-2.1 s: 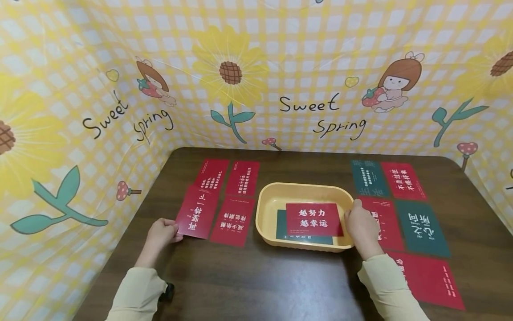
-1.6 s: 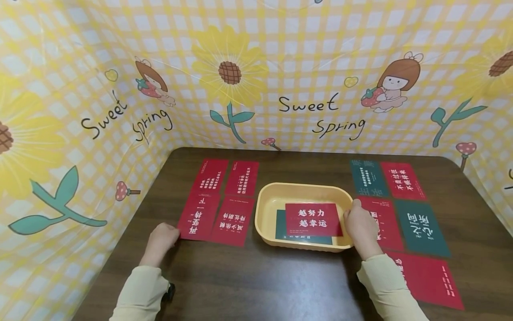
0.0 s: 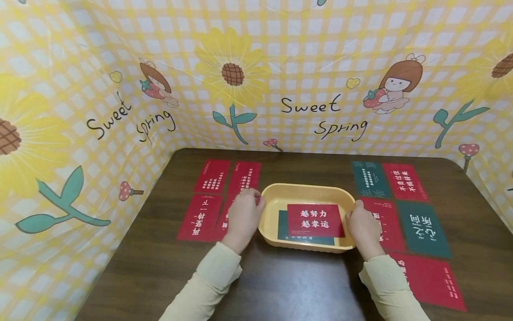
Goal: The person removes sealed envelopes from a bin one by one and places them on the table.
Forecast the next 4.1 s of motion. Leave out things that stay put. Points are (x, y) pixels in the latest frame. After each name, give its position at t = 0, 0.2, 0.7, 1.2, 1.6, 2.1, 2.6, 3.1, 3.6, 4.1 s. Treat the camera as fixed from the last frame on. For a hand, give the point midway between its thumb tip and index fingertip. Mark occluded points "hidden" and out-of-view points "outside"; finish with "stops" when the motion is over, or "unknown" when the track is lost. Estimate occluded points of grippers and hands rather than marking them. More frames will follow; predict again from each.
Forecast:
red card reading 越努力越幸运: (315, 220) (315, 220) (315, 220) (315, 221) (313, 221) (305, 220) (305, 223) (307, 221) (310, 217) (310, 216)
left hand: (254, 197) (273, 206) (283, 219) (281, 219) (280, 222) (274, 221) (279, 224) (281, 218) (285, 206) (283, 205)

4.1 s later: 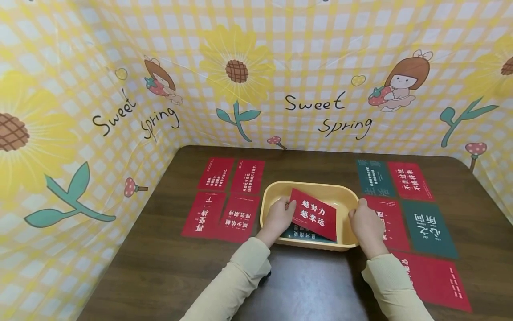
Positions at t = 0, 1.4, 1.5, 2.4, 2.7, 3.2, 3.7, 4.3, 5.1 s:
red card reading 越努力越幸运: (313, 214) (233, 243) (228, 248) (210, 262) stops
dark green card with white text: (303, 233) (303, 233) (303, 233) (303, 233) (303, 233) (303, 233) (303, 233) (303, 233) (313, 228)
left hand: (286, 203) (203, 237) (199, 242) (179, 259) (178, 260) (180, 257) (213, 237) (264, 212) (282, 218)

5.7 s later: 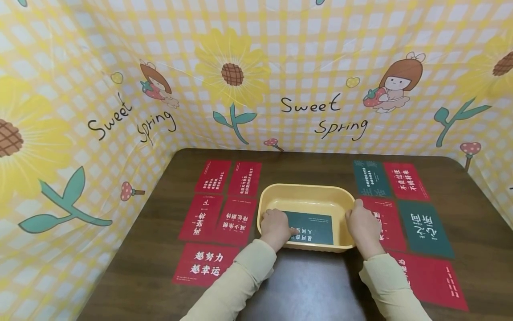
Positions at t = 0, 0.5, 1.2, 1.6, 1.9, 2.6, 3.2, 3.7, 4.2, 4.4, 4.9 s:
dark green card with white text: (305, 228) (305, 227) (304, 226) (306, 222) (308, 222) (314, 223) (310, 175) (291, 159) (287, 164) (284, 165) (285, 174)
left hand: (280, 227) (280, 224) (279, 226) (277, 211) (281, 210) (282, 228) (276, 188) (263, 169) (259, 171) (255, 172) (257, 179)

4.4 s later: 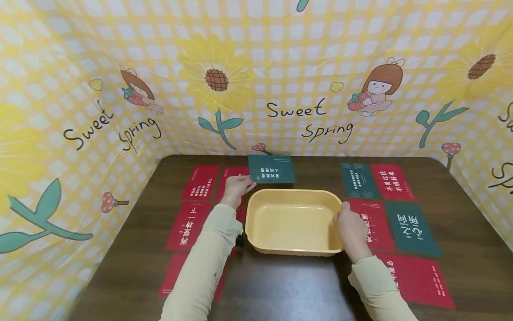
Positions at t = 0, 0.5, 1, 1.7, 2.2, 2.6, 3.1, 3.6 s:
dark green card with white text: (272, 169) (273, 179) (277, 182) (281, 182) stops
left hand: (243, 177) (245, 184) (247, 188) (248, 186) (249, 183) (249, 183) (246, 200) (243, 211)

